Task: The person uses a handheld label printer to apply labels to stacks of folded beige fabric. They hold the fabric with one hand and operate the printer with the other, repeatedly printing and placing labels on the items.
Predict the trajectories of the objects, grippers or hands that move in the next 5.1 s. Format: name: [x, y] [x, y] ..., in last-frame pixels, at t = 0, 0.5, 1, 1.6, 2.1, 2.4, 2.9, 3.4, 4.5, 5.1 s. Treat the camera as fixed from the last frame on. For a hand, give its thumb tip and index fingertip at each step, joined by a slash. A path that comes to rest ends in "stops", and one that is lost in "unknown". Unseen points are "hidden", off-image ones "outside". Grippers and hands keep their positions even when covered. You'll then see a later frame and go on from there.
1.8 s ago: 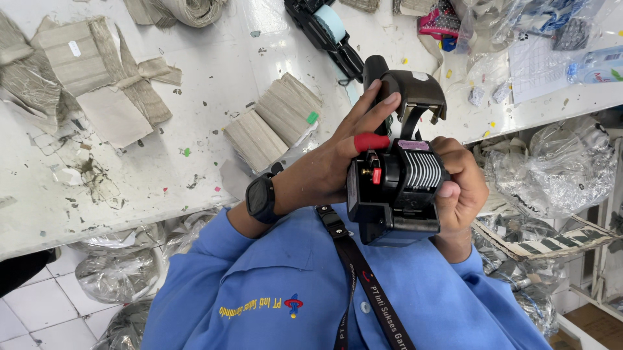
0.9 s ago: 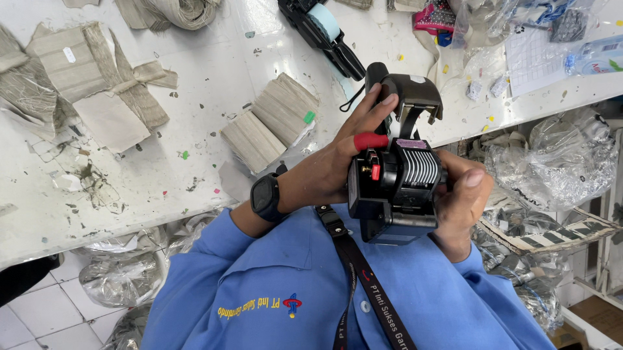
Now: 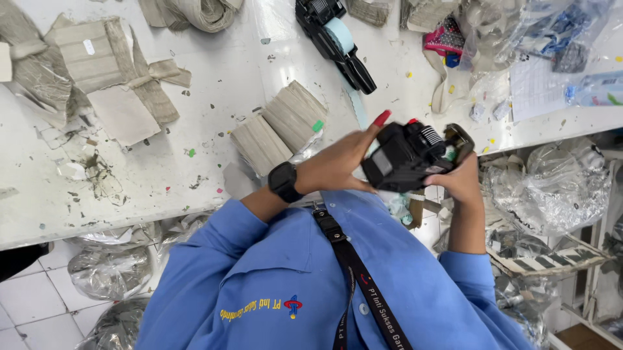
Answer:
black label gun with dark roll cover: [417, 156] [407, 77] [400, 71] stops
black label gun with light blue roll: [334, 41] [334, 41] [352, 66] [399, 146] [413, 163] [408, 167] [403, 166] [399, 162] [360, 97] [353, 103]
left hand: [381, 196]/[387, 117] [311, 134]/[298, 98] [304, 109]/[280, 75] [387, 171]/[386, 132] [401, 188]/[402, 147] [397, 196]/[398, 153] [397, 201]/[394, 153] [397, 186]/[389, 157] [277, 135]/[258, 139] [268, 152]/[246, 135]
right hand: [417, 184]/[434, 142] [402, 104]/[429, 104] [363, 80]/[381, 59] [453, 147]/[443, 162] [475, 172]/[459, 160] [472, 178]/[461, 162] [480, 199]/[446, 166] [454, 183]/[446, 168] [358, 122]/[383, 112] [283, 140]/[297, 104]

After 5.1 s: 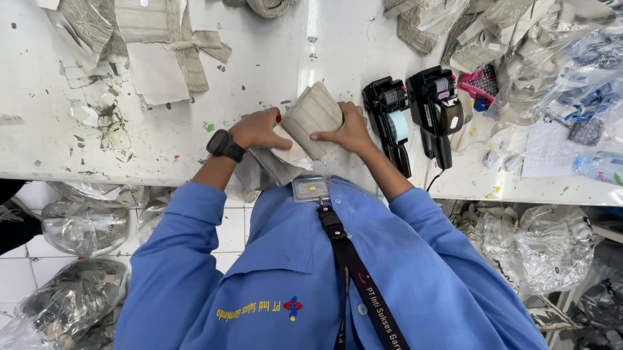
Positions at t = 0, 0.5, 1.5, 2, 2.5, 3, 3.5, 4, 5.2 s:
black label gun with light blue roll: [389, 121] [389, 121] [389, 121] [391, 123] [377, 151] [375, 158] [375, 156] [373, 151] [381, 146]
stack of folded beige fabric: [304, 128] [310, 121] [312, 103] [315, 106] [308, 110] [308, 107] [307, 106] [307, 104] [296, 105]
left hand: [297, 146]/[277, 125] [300, 138]/[274, 98] [319, 70]/[300, 76] [319, 142]/[329, 117] [323, 124]/[318, 115] [320, 115]/[312, 116] [320, 135]/[315, 130] [310, 113]/[305, 115] [316, 155]/[327, 136]
right hand: [313, 139]/[334, 107] [316, 150]/[332, 128] [310, 107]/[345, 99] [380, 159]/[399, 151] [381, 186]/[390, 182] [379, 184]/[388, 181] [373, 179]/[380, 175] [380, 171]/[388, 167] [382, 170]/[394, 172]

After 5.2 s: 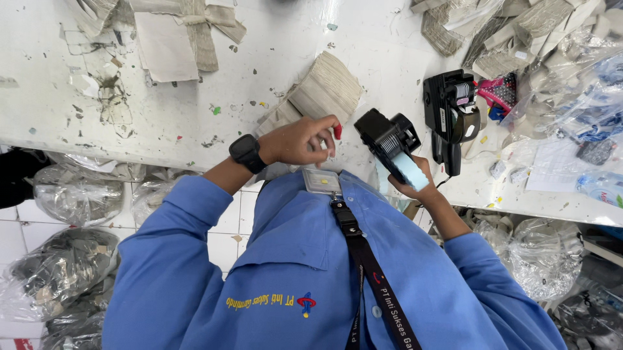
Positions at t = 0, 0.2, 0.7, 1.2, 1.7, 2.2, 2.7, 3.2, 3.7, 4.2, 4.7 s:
black label gun with light blue roll: [391, 148] [373, 144] [388, 154] [377, 153] [382, 152] [372, 149] [375, 154] [378, 155] [370, 154] [376, 156] [381, 155]
left hand: [328, 155]/[341, 136] [322, 112]/[322, 110] [325, 143]/[330, 133] [326, 112]/[321, 115] [326, 124]/[324, 122] [327, 116]/[321, 116] [324, 113]/[320, 118] [322, 115]/[312, 123] [320, 123]/[319, 121] stops
right hand: [391, 174]/[402, 177] [379, 171]/[390, 167] [387, 174]/[395, 169] [387, 168]/[387, 164] [378, 172]/[384, 168] [370, 173]/[380, 166] [389, 172]/[396, 170] [385, 180]/[392, 178] [369, 177]/[374, 164] [383, 173]/[386, 174] [385, 177]/[396, 176]

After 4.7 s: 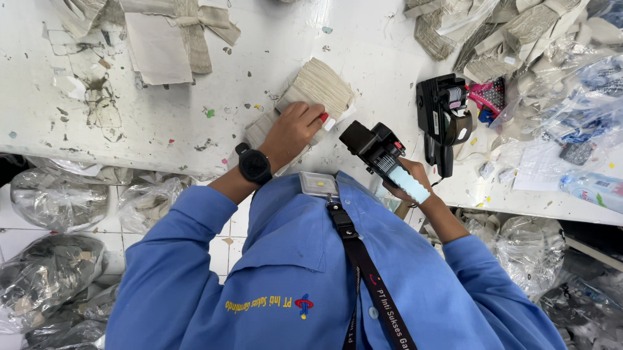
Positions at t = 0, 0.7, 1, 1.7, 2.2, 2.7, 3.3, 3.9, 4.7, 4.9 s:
black label gun with dark roll cover: [444, 117] [444, 117] [444, 117] [444, 117] [444, 114] [447, 148] [369, 174] [362, 167] [379, 165] [379, 164]
black label gun with light blue roll: [380, 156] [388, 149] [365, 146] [394, 110] [390, 56] stops
stack of folded beige fabric: [309, 104] [310, 105] [311, 103] [307, 109] [305, 112] [314, 116] [309, 111] [310, 112] [306, 109] [306, 108]
left hand: [322, 120]/[317, 122] [321, 119]/[314, 124] [324, 115]/[319, 119] [301, 144]/[299, 151] [272, 161]/[281, 151] [324, 123]/[327, 110] [317, 125]/[311, 127] [317, 126]/[314, 127] [318, 132]/[318, 126] [314, 150]/[312, 136]
right hand: [383, 177]/[394, 176] [395, 175]/[405, 174] [371, 172]/[380, 170] [383, 136]/[395, 122] [424, 145]/[453, 142] [417, 178]/[423, 171] [368, 196]/[377, 193] [357, 187]/[364, 185] [380, 186]/[385, 188] [374, 186]/[383, 192]

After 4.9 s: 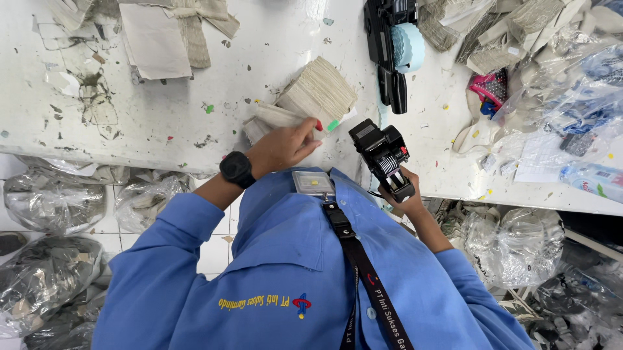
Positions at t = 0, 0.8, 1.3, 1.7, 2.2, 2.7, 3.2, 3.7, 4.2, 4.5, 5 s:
black label gun with dark roll cover: [384, 158] [383, 158] [375, 159] [377, 160] [379, 153] [389, 154] [384, 153] [377, 163] [376, 165] stops
left hand: [319, 145]/[317, 131] [319, 126]/[316, 115] [325, 123]/[319, 120] [326, 118]/[318, 123] [325, 121]/[318, 128] [334, 120]/[322, 130] [301, 158]/[308, 156] [314, 120]/[319, 118] [319, 145]/[318, 139] [317, 124]/[315, 123] [322, 148]/[321, 137]

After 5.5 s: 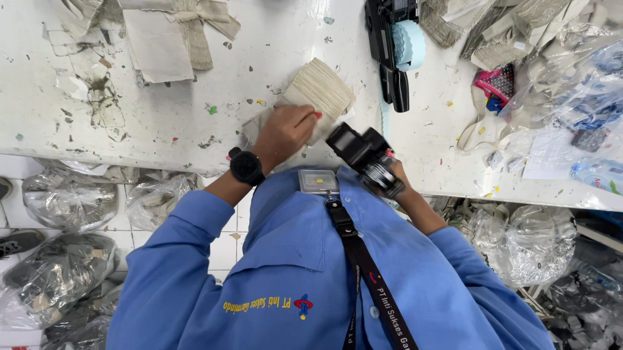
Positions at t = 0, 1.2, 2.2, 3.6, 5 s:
black label gun with dark roll cover: [367, 160] [366, 158] [369, 161] [352, 149] [366, 159]
left hand: [315, 119]/[311, 121] [313, 129]/[309, 125] [310, 148]/[309, 136] [306, 115]/[301, 114] [312, 136]/[307, 129]
right hand: [362, 178]/[369, 166] [374, 176]/[385, 174] [367, 179]/[374, 169] [362, 168]/[371, 164] [372, 170]/[379, 167]

